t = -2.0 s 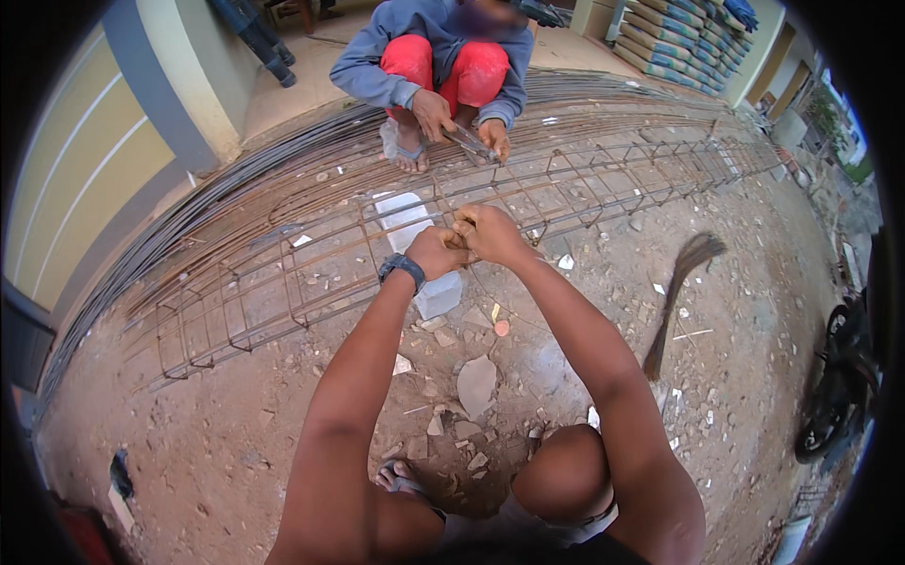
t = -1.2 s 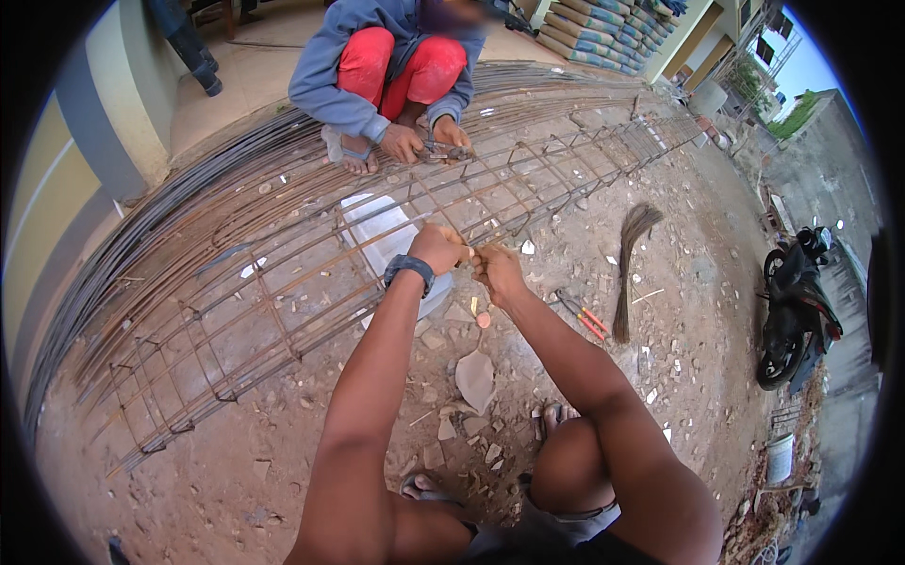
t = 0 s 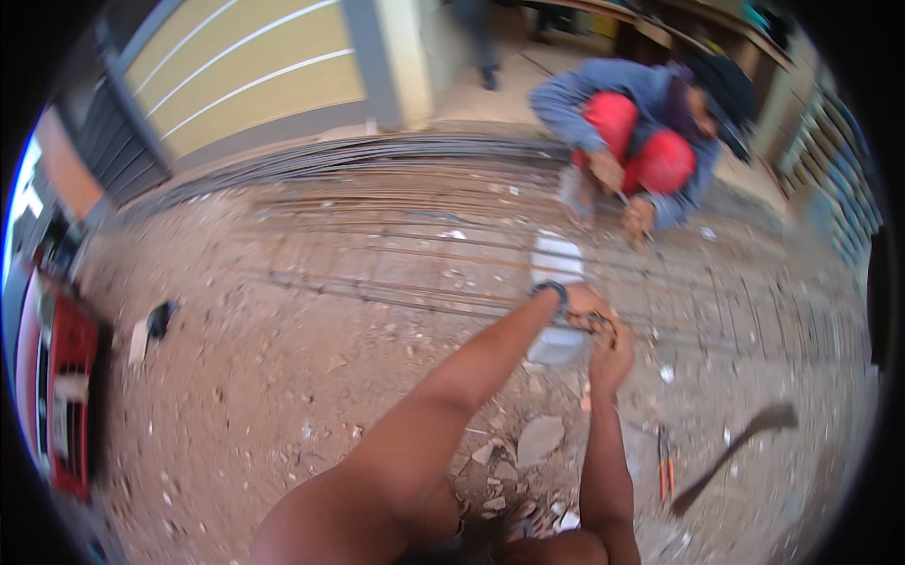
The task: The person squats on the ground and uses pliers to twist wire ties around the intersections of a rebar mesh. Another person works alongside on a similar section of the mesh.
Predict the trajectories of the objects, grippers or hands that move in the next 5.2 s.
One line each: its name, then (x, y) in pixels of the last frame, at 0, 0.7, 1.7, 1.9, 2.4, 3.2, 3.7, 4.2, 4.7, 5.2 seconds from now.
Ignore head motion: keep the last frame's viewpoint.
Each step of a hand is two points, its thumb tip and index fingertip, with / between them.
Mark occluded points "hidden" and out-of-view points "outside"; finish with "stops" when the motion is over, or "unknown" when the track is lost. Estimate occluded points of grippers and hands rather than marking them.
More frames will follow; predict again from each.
pliers with orange and yellow handles: (665, 463) (665, 463) (645, 448) (615, 412) (607, 384) (599, 385) (601, 387) (607, 383) (591, 386) (610, 383)
thin strand of tie wire: hidden hidden hidden hidden (595, 338) (592, 340) (590, 343) (576, 400) hidden hidden
left hand: (616, 318)/(603, 329) (616, 320)/(603, 314) (596, 317)/(579, 323) (597, 321)/(579, 328) (606, 321)/(589, 328) (610, 320)/(593, 328) (608, 318)/(591, 327) (597, 308)/(593, 298) (615, 345)/(614, 353) (617, 343)/(620, 348)
right hand: (607, 327)/(610, 321) (615, 326)/(614, 336) (625, 457)/(620, 460) (599, 434)/(585, 419) (596, 400)/(590, 395) (595, 398)/(591, 403) (580, 409)/(586, 405) (599, 403)/(611, 403) (608, 392)/(574, 401) (587, 413)/(615, 399)

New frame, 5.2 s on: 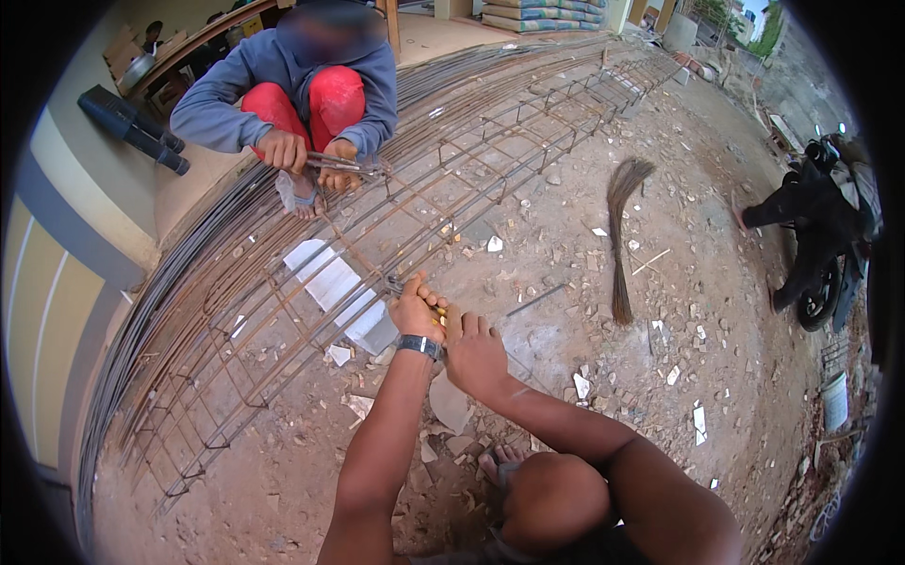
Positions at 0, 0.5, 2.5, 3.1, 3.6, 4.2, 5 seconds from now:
pliers with orange and yellow handles: (437, 311) (427, 320) (462, 376) stops
thin strand of tie wire: hidden hidden (328, 353) (306, 329) (317, 334) (328, 337) (320, 339)
left hand: (414, 272)/(422, 272) (405, 274)/(415, 276) (319, 333)/(322, 339) (318, 342)/(313, 341) (315, 315)/(320, 334) (320, 326)/(319, 339) (323, 343)/(318, 339)
right hand: (450, 348)/(460, 314) (430, 335)/(430, 364) (334, 350)/(337, 353) (294, 317)/(300, 314) (316, 333)/(317, 328) (333, 323)/(334, 334) (319, 316)/(325, 322)

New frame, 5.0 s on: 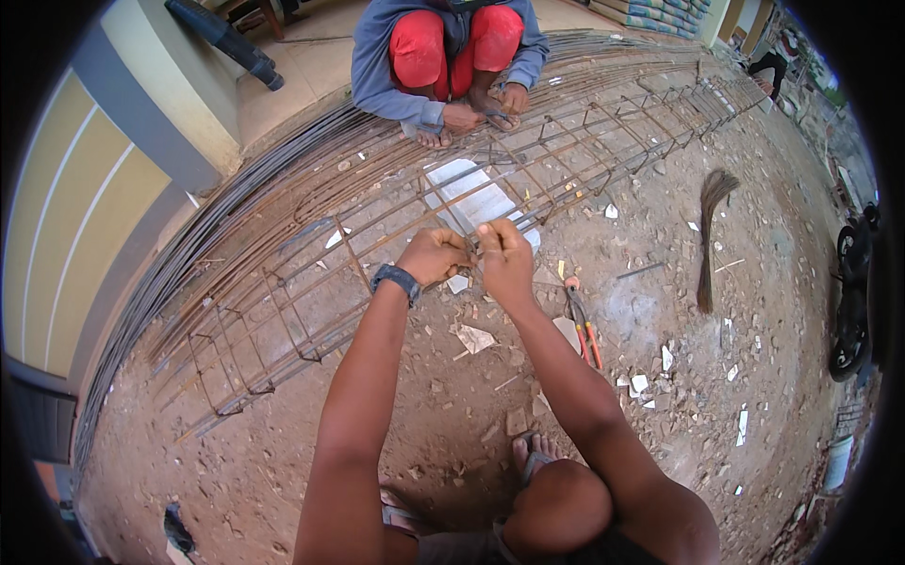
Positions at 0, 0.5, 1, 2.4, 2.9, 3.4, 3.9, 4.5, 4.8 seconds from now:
pliers with orange and yellow handles: (584, 325) (584, 325) (584, 325) (584, 325) (584, 325) (586, 328) (588, 330) (571, 298) (539, 289)
thin strand of tie wire: (474, 254) (488, 260) (483, 248) (494, 250) (507, 240) (489, 263) hidden hidden hidden
left hand: (473, 260)/(466, 255) (477, 239)/(468, 255) (478, 246)/(466, 258) (493, 239)/(487, 252) (497, 237)/(493, 248) (492, 247)/(482, 257) (494, 243)/(484, 259) (488, 234)/(485, 252) (491, 233)/(488, 249)
right hand: (485, 229)/(485, 238) (503, 263)/(502, 272) (471, 241)/(467, 237) (497, 247)/(495, 251) (512, 251)/(524, 249) (495, 266)/(502, 278) (582, 344)/(603, 341) (587, 325)/(580, 315) (570, 322)/(554, 283)

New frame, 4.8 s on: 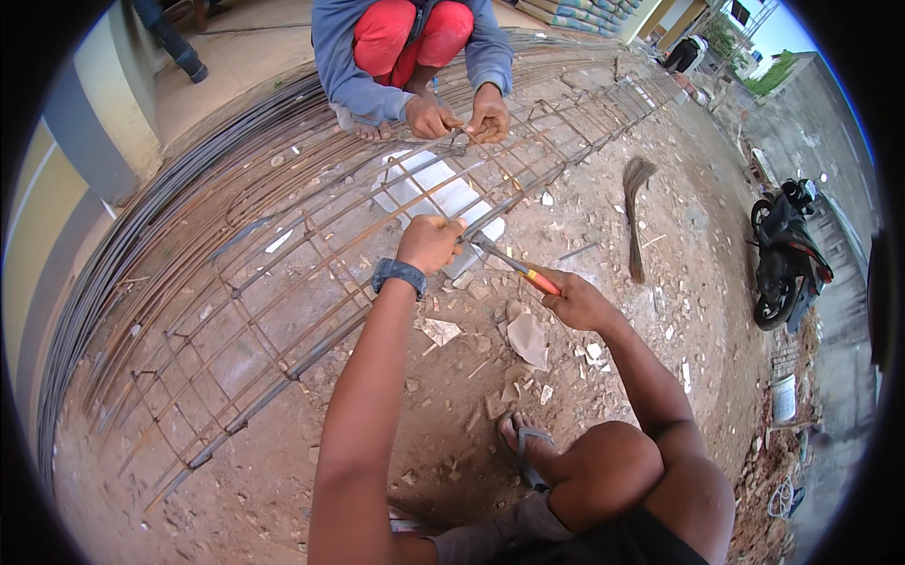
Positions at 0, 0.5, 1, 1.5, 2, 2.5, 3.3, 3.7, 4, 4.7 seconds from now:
pliers with orange and yellow handles: (527, 273) (529, 270) (537, 240) (518, 205) (534, 236) (534, 224) (525, 253) (538, 238) (540, 251) (533, 244)
left hand: (465, 223)/(458, 240) (467, 223)/(459, 239) (469, 218)/(466, 236) (473, 215)/(468, 239) (470, 215)/(468, 237) (468, 214)/(464, 235) (464, 212)/(463, 231) (475, 215)/(468, 240) (472, 216)/(469, 227) (452, 199)/(441, 210)
right hand: (548, 301)/(527, 267) (541, 283)/(538, 268) (570, 264)/(565, 224) (535, 197)/(524, 174) (543, 278)/(529, 226) (549, 242)/(554, 212) (536, 303)/(550, 277) (556, 265)/(562, 236) (545, 266)/(575, 267) (549, 262)/(567, 241)

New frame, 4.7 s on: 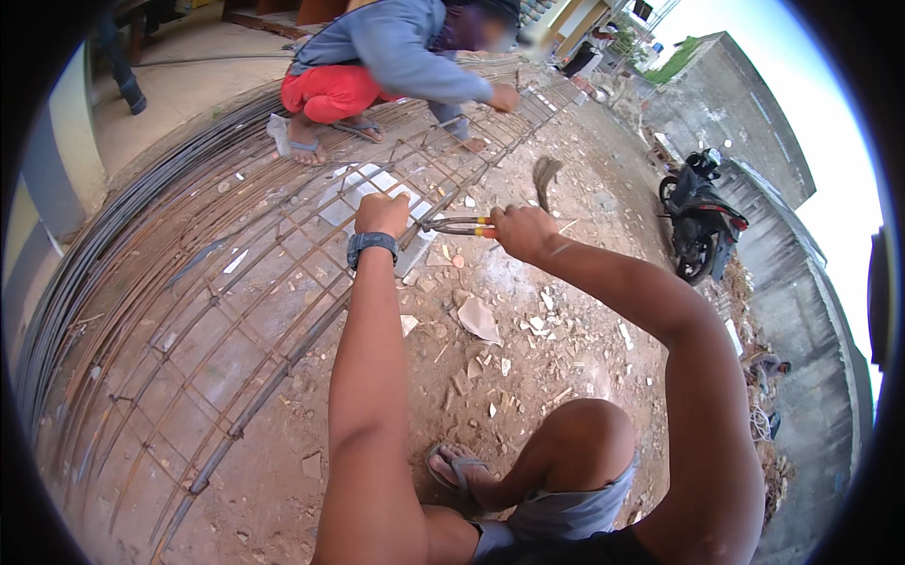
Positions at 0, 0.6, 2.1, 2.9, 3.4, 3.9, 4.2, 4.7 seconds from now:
pliers with orange and yellow handles: (478, 226) (503, 237) (476, 265) (453, 339) (449, 359) stops
thin strand of tie wire: hidden (585, 257) hidden hidden hidden hidden hidden (421, 367)
left hand: (408, 196)/(396, 208) (340, 248)/(322, 267) (363, 283)/(339, 308) (366, 283)/(345, 304) (349, 284)/(335, 305) (351, 278)/(337, 301) (357, 277)/(344, 302) (348, 277)/(333, 300)
right hand: (494, 238)/(505, 220) (497, 269)/(496, 244) (464, 297)/(453, 292) (443, 360)/(445, 351) (426, 334)/(431, 331) (410, 350)/(414, 349) (417, 341)/(419, 340) (407, 336)/(406, 341)

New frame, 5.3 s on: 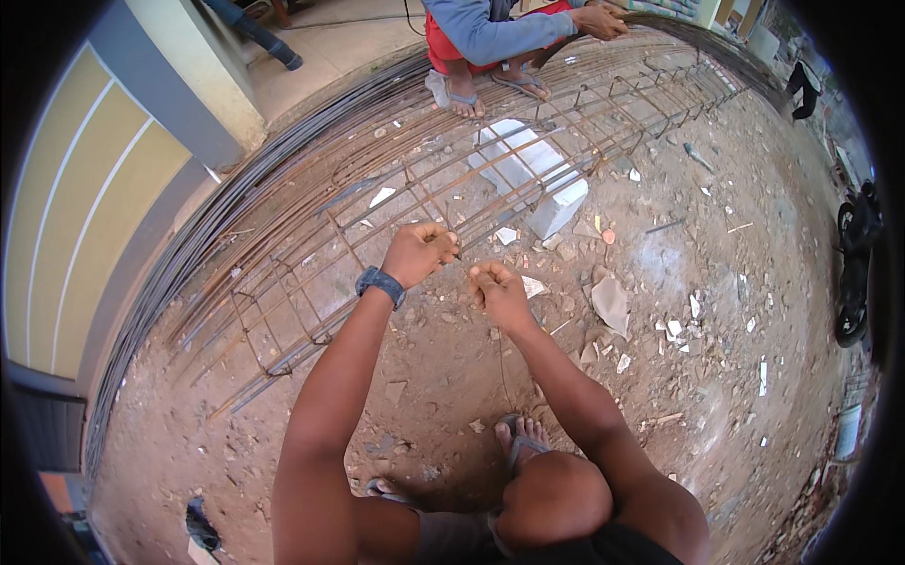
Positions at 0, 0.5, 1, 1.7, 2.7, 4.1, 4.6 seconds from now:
pliers with orange and yellow handles: (538, 332) (538, 332) (538, 332) (538, 332) (538, 332) (546, 323) (511, 295)
thin strand of tie wire: (501, 346) (489, 308) (499, 334) (480, 250) (470, 256) hidden hidden
left hand: (454, 236)/(454, 244) (461, 241)/(461, 242) (470, 235)/(460, 245) (469, 237)/(460, 242) (475, 231)/(467, 237) stops
right hand: (473, 266)/(472, 277) (454, 213)/(461, 212) (482, 240)/(476, 244) (479, 235)/(475, 238) (476, 263)/(484, 252) (548, 340)/(541, 342) (530, 323)/(531, 314)

